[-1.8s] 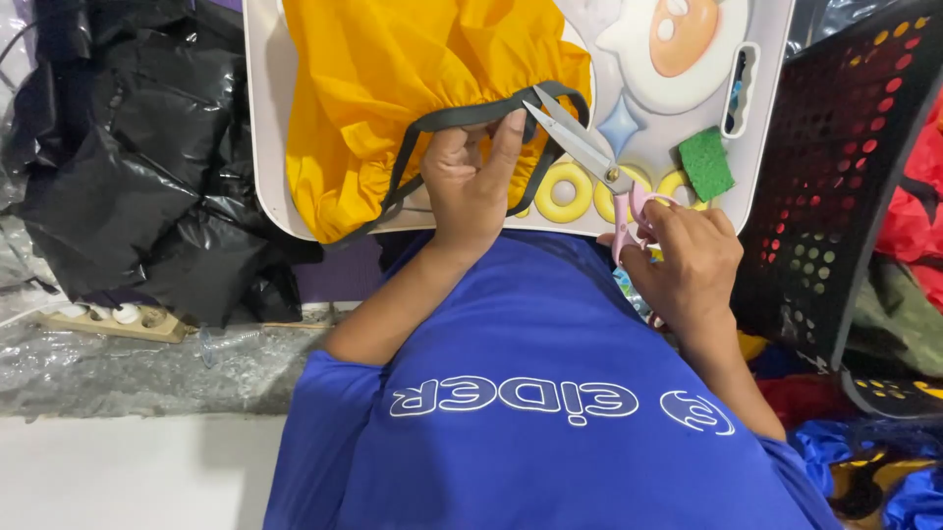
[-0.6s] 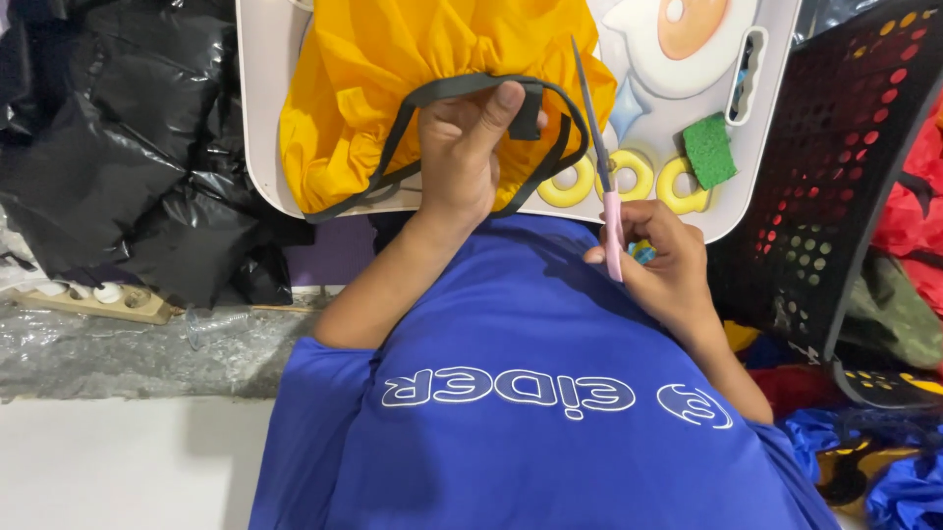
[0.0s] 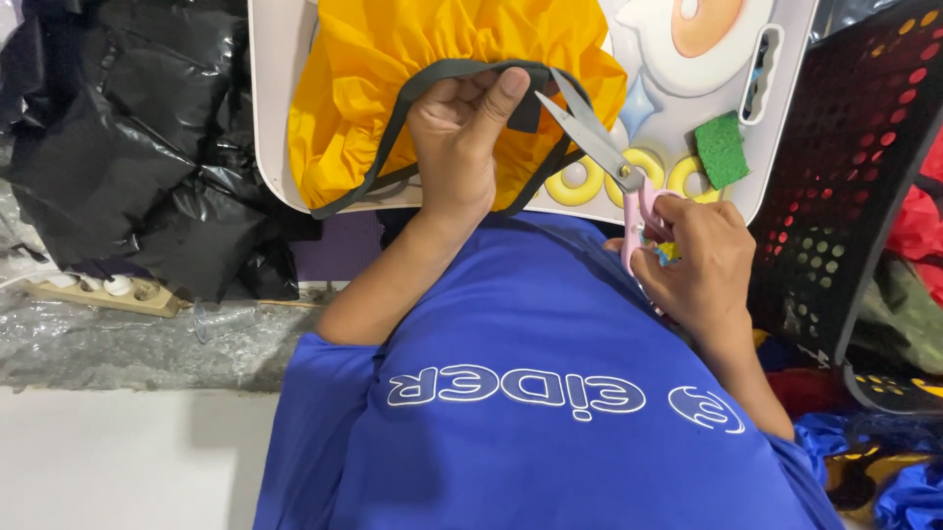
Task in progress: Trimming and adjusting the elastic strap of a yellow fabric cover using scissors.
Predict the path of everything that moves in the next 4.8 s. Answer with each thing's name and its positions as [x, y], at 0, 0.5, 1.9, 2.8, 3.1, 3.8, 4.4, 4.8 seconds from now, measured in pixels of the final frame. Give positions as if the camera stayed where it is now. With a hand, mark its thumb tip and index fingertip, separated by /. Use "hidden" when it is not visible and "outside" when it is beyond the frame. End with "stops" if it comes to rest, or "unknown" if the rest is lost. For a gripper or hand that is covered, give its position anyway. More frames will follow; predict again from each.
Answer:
yellow fabric cover with dark elastic trim: [435, 71] [451, 72] [448, 77] [440, 95] stops
pink-handled scissors: [628, 177] [667, 125] [627, 31] [675, 120] [650, 163] [627, 169] stops
left hand: [519, 80]/[516, 84] [541, 100]/[539, 61] [563, 125]/[557, 122] [522, 98]/[529, 95] [525, 101]/[535, 95] [535, 119]/[544, 115] [535, 124]/[550, 112] [534, 119]/[549, 107]
right hand: [626, 230]/[659, 217] [582, 195]/[634, 172] [591, 101]/[634, 81] [622, 196]/[671, 153] [627, 246]/[670, 210] [626, 237]/[664, 215] [630, 224]/[680, 222] [623, 210]/[682, 231]

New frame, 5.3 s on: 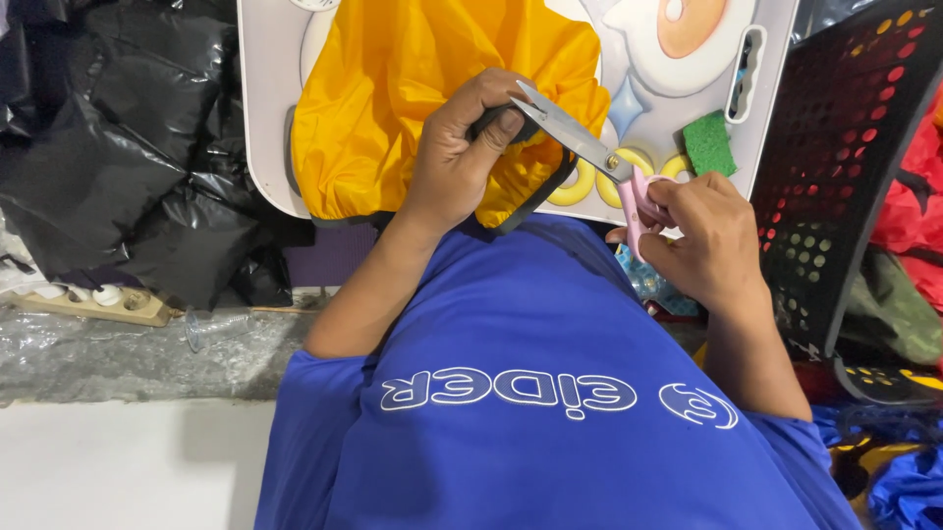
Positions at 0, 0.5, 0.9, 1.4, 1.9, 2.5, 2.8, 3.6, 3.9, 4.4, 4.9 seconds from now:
yellow fabric cover with dark elastic trim: [435, 97] [438, 95] [437, 96] [431, 91] [423, 77] [419, 74] [420, 74] [412, 80] stops
pink-handled scissors: [614, 163] [612, 165] [629, 158] [673, 139] [603, 156] [592, 149] [589, 147] [589, 151] [590, 145] [598, 141] [609, 144]
left hand: [517, 113]/[535, 104] [532, 125]/[542, 125] [529, 124]/[542, 121] [507, 97]/[520, 77] [514, 92]/[515, 88] [518, 105]/[516, 86] [516, 107]/[516, 90] [517, 108]/[517, 100] [521, 117]/[519, 100] [519, 118]/[520, 95] [522, 120]/[522, 104]
right hand: [627, 206]/[660, 220] [610, 208]/[657, 220] [611, 214]/[658, 198] [614, 224]/[672, 185] [575, 212]/[632, 207] [567, 201]/[623, 209] [560, 198]/[621, 214] [558, 212]/[615, 202] [574, 181]/[623, 199] [576, 196]/[635, 202] [607, 193]/[650, 198]

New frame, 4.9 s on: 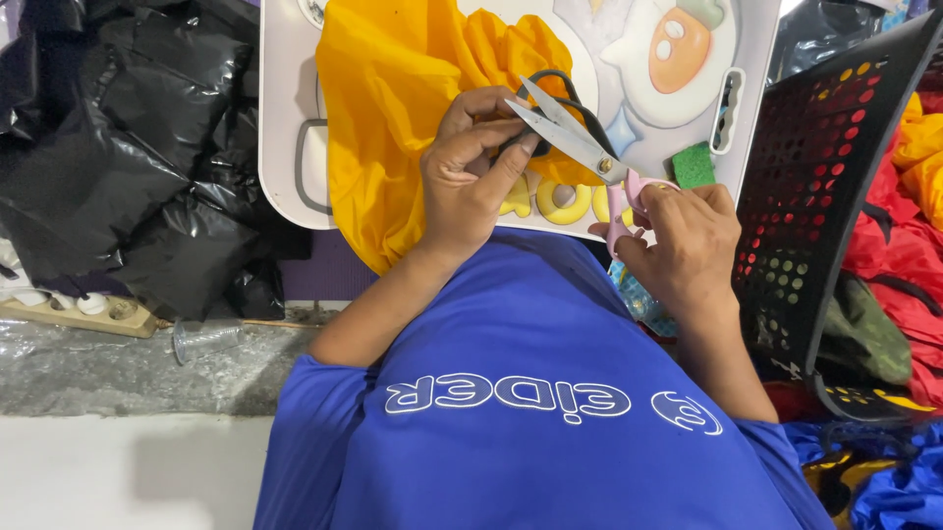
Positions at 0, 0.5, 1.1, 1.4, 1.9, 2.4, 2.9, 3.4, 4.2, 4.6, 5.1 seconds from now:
yellow fabric cover with dark elastic trim: [430, 100] [431, 101] [431, 101] [430, 101] [427, 102] [436, 101] [450, 104] [482, 110] [496, 114] [491, 112] [480, 108]
pink-handled scissors: [607, 168] [657, 153] [601, 178] [601, 173] [603, 170] [667, 146] [644, 156] [644, 92] [627, 75] [647, 149] [594, 189]
left hand: [534, 140]/[534, 126] [534, 139]/[535, 129] [532, 135]/[537, 126] [531, 134]/[538, 124] [530, 136]/[534, 123] [524, 137]/[502, 132] [535, 141]/[542, 117] [555, 155]/[557, 133] [581, 167]/[582, 153] [559, 146]/[553, 132] [547, 139]/[549, 130]
right hand: [605, 213]/[646, 218] [611, 220]/[659, 203] [576, 226]/[634, 217] [572, 219]/[633, 227] [583, 213]/[635, 225] [609, 212]/[644, 196] [587, 212]/[623, 192] [573, 157]/[618, 138] [586, 158]/[610, 142] [592, 233]/[637, 193] [568, 258]/[619, 228]

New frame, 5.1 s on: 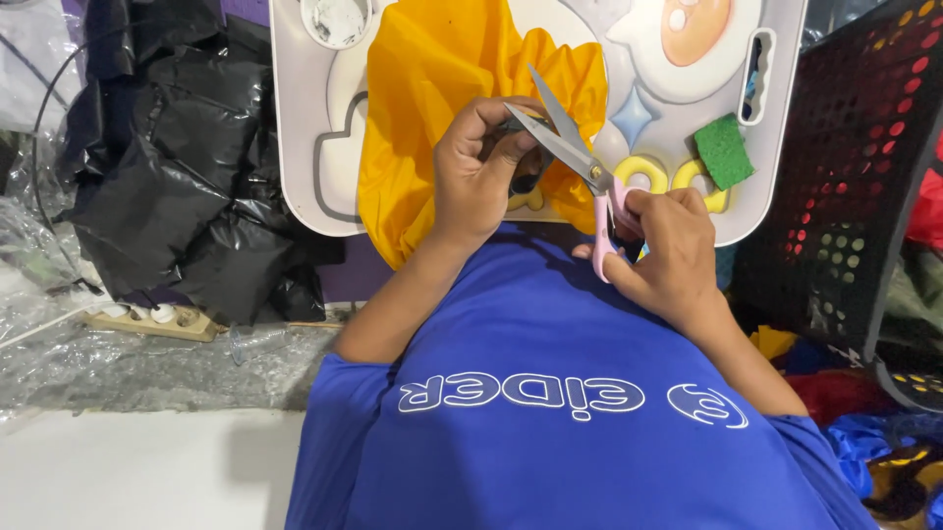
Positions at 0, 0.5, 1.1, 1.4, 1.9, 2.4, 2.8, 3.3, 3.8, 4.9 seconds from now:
yellow fabric cover with dark elastic trim: [461, 106] [459, 106] [457, 106] [454, 106] [452, 108] [458, 109] [459, 107] [456, 108] [462, 105] [490, 100]
pink-handled scissors: [598, 175] [603, 172] [607, 172] [610, 168] [646, 159] [616, 180] [621, 180] [694, 149] [779, 109] [776, 87]
left hand: [531, 130]/[535, 120] [543, 133]/[539, 126] [544, 134]/[539, 129] [540, 133]/[537, 123] [548, 136]/[549, 122] [551, 145]/[548, 142] [554, 148]/[554, 146] [542, 149]/[554, 139] [548, 144]/[559, 121] [545, 131]/[536, 97]
right hand: [576, 248]/[628, 214] [614, 241]/[628, 212] [608, 236]/[636, 213] [632, 233]/[632, 213] [625, 234]/[660, 206] [631, 238]/[646, 213] [646, 234]/[653, 214] [644, 230]/[696, 196] [712, 173]/[761, 163] [775, 131]/[796, 164]

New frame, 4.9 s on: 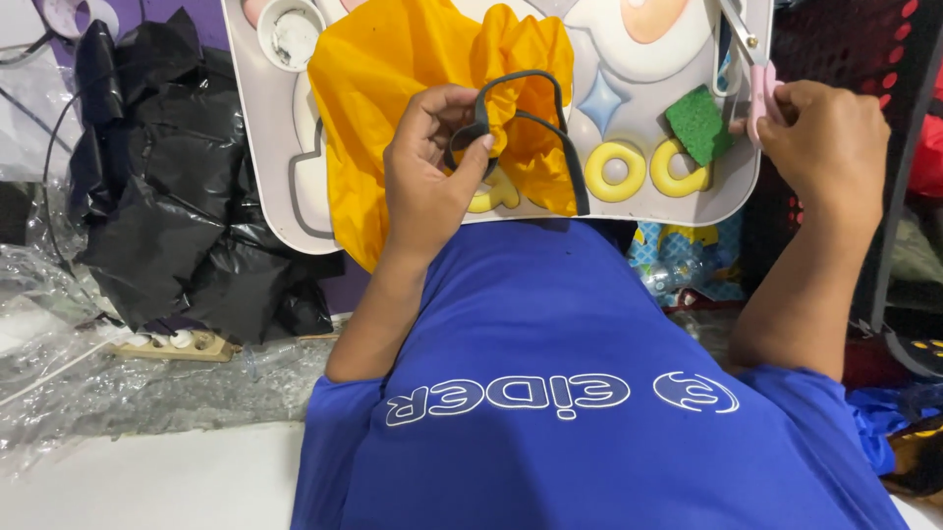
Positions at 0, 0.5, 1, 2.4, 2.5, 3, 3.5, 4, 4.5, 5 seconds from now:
yellow fabric cover with dark elastic trim: [430, 110] [439, 99] [433, 100] [429, 121] [427, 124] [418, 136] [418, 133] [414, 134] [417, 133] [426, 133]
pink-handled scissors: [753, 52] [764, 21] [803, 40] hidden hidden hidden hidden hidden hidden hidden
left hand: [492, 135]/[475, 101] [459, 125]/[468, 127] [416, 129]/[429, 141] [488, 232]/[473, 197] [469, 200]/[460, 195] [478, 200]/[460, 198] [482, 191]/[462, 195] [486, 200]/[449, 209] [475, 194]/[451, 192] [486, 178]/[489, 169]
right hand: [757, 99]/[784, 131] [764, 99]/[789, 88] [800, 92]/[793, 72] [551, 157]/[546, 166] [557, 142]/[554, 151] [513, 178]/[507, 182] [497, 183]/[514, 177] [498, 200]/[522, 187] [518, 175]/[523, 169] [524, 172]/[529, 167]

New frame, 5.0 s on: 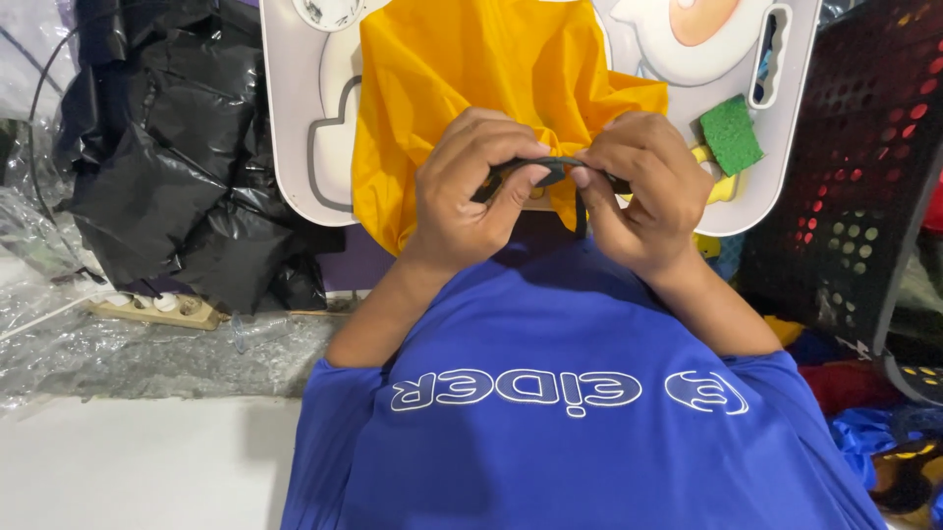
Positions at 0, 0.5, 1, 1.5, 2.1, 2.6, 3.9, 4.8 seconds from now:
yellow fabric cover with dark elastic trim: [483, 106] [500, 100] [519, 101] [518, 106] [485, 103] [492, 97] [491, 93] [475, 105]
pink-handled scissors: hidden hidden hidden hidden hidden hidden [875, 72] [629, 190]
left hand: [543, 160]/[547, 151] [561, 160]/[540, 157] [582, 172]/[563, 135] [596, 179]/[576, 127] [550, 124]/[533, 117] [537, 111]/[520, 106] [554, 124]/[533, 110] [543, 149]/[530, 130]
right hand: [578, 159]/[581, 155] [578, 159]/[585, 149] [601, 161]/[601, 165] [620, 158]/[621, 167] [821, 137]/[778, 136] [805, 137]/[779, 137] [816, 122]/[835, 114] [620, 259]/[652, 208]

